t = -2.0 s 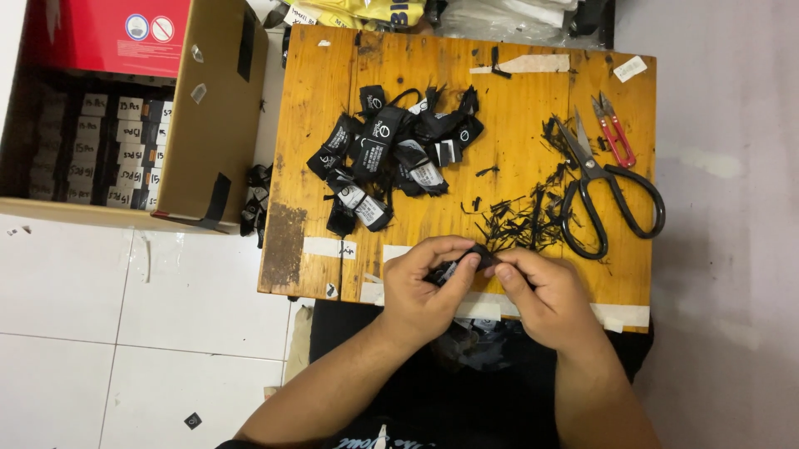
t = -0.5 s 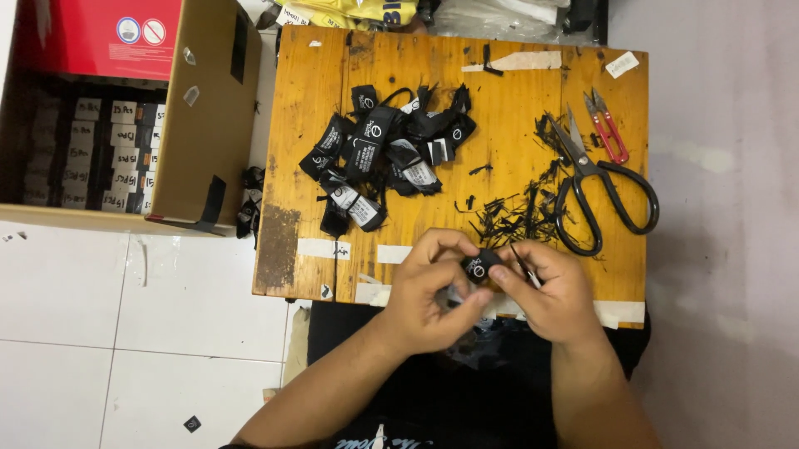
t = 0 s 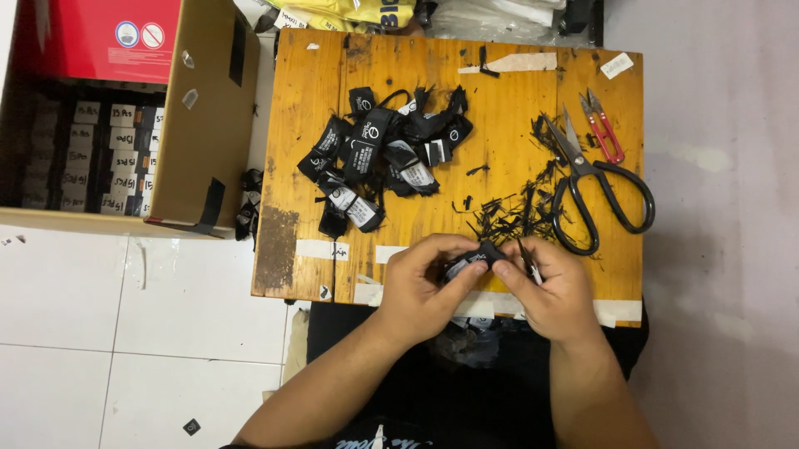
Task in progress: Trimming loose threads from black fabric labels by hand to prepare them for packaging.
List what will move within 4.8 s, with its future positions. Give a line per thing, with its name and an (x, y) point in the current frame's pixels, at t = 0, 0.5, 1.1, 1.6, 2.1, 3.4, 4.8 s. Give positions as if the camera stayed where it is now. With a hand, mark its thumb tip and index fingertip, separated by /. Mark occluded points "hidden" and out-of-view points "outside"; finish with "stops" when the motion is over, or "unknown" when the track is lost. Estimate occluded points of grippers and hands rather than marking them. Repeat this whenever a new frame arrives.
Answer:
left hand: (485, 267)/(480, 248) (478, 256)/(470, 248) (479, 256)/(472, 257) (474, 256)/(464, 243) (487, 255)/(477, 230) (479, 259)/(474, 248) (476, 257)/(479, 260)
right hand: (498, 266)/(501, 262) (490, 256)/(496, 257) (488, 256)/(491, 248) (484, 257)/(488, 242) (494, 254)/(499, 248) (495, 253)/(496, 245) (493, 265)/(504, 248)

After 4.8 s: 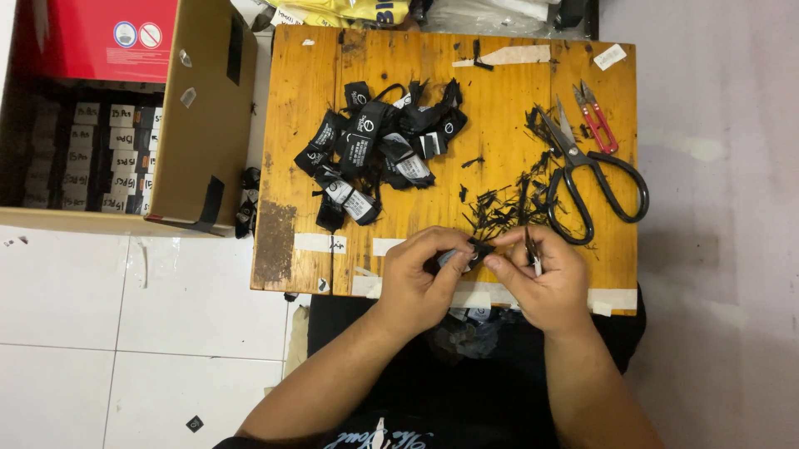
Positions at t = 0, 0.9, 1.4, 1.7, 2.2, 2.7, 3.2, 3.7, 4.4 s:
small dark thread snips: (533, 253) (523, 247) (523, 249) (522, 252) (523, 251) (523, 252) (524, 258) (515, 255) (527, 254)
left hand: (469, 249)/(472, 252) (466, 248)/(451, 218) (461, 242)/(453, 227) (470, 246)/(467, 240) (465, 248)/(464, 245) (486, 264)/(476, 232) (479, 263)/(476, 225) (473, 261)/(469, 211) (473, 262)/(483, 219)
right hand: (487, 258)/(498, 241) (490, 250)/(489, 239) (489, 254)/(491, 243) (487, 252)/(489, 242) (485, 255)/(490, 239) (491, 247)/(492, 240) (493, 254)/(492, 245) (479, 254)/(480, 245) (488, 259)/(490, 249)

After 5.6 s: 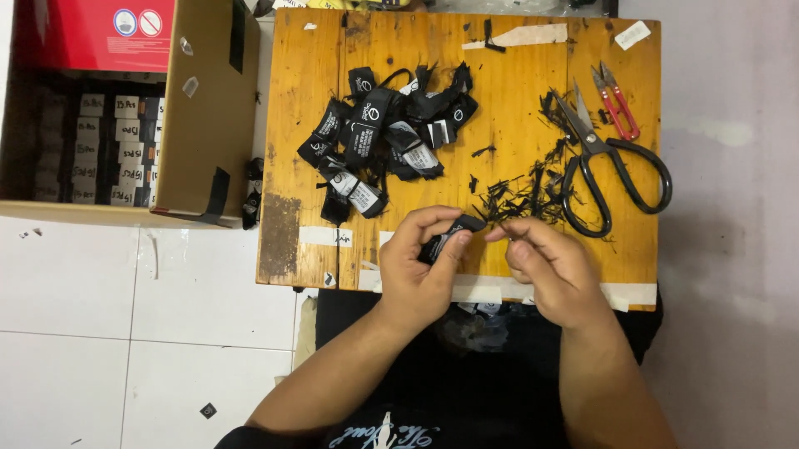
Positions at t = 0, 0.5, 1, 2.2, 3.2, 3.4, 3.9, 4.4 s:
black fabric label: (448, 237) (463, 252) (446, 227) (444, 236) stops
small dark thread snips: (511, 234) (541, 247) (504, 229) (494, 237) stops
left hand: (467, 233)/(461, 212) (489, 249)/(487, 236) (460, 227)/(457, 215) (471, 232)/(463, 218) (464, 230)/(459, 219) (459, 228)/(458, 220) stops
right hand: (518, 245)/(488, 240) (497, 249)/(499, 238) (516, 238)/(486, 239) (496, 243)/(481, 245) stops

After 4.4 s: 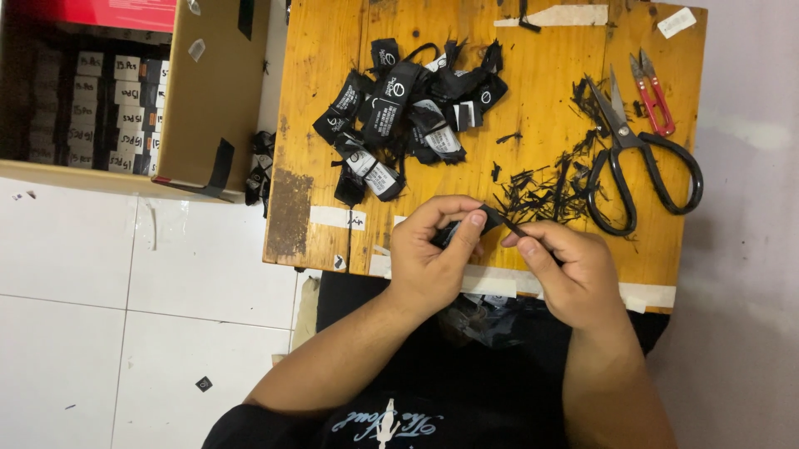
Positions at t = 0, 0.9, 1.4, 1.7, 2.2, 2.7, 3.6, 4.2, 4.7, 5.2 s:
left hand: (480, 216)/(482, 208) (490, 219)/(494, 215) (482, 218)/(487, 211) (490, 221)/(495, 214) (492, 221)/(499, 218) (483, 219)/(487, 212) (490, 224)/(494, 217) stops
right hand: (523, 243)/(503, 243) (525, 241)/(508, 242) (525, 242)/(505, 242) (526, 242)/(506, 242) (525, 240)/(507, 244) (531, 240)/(506, 247) (528, 241)/(508, 246) (531, 240)/(507, 248) (528, 238)/(507, 251) (543, 235)/(516, 241)

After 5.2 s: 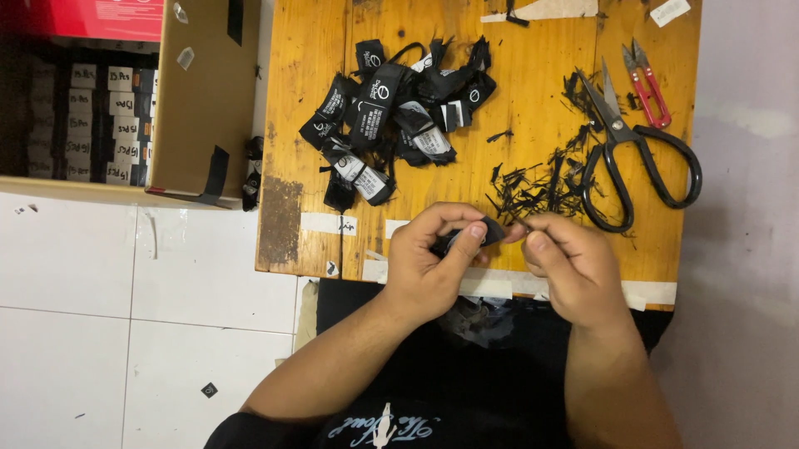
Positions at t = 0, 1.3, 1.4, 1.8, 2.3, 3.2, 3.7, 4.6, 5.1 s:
black fabric label: (467, 234) (479, 251) (483, 248) (492, 240) (490, 234) (480, 238) (463, 225) stops
small dark thread snips: (524, 226) (544, 243) (548, 240) (555, 240) (569, 235) (561, 234) (520, 229) (505, 225) (505, 225)
left hand: (482, 228)/(489, 224) (503, 255)/(490, 252) (499, 240)/(497, 234) (491, 239)/(499, 227) (490, 234)/(495, 235) (497, 237)/(495, 231) (478, 220)/(487, 219) stops
right hand: (535, 235)/(509, 242) (518, 250)/(517, 238) (519, 247)/(521, 235) (515, 250)/(525, 225) (517, 246)/(536, 224) (522, 238)/(523, 226) (534, 239)/(506, 248) (524, 232)/(501, 253) (522, 230)/(505, 256)

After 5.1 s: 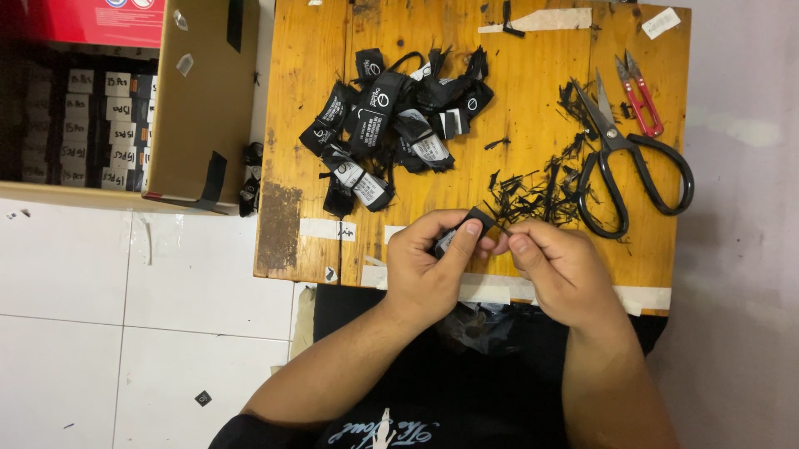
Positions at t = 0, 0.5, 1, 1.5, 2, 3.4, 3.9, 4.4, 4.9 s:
left hand: (476, 223)/(485, 226) (472, 224)/(485, 227) (482, 226)/(495, 232) (482, 227)/(491, 232) (484, 229)/(494, 237) stops

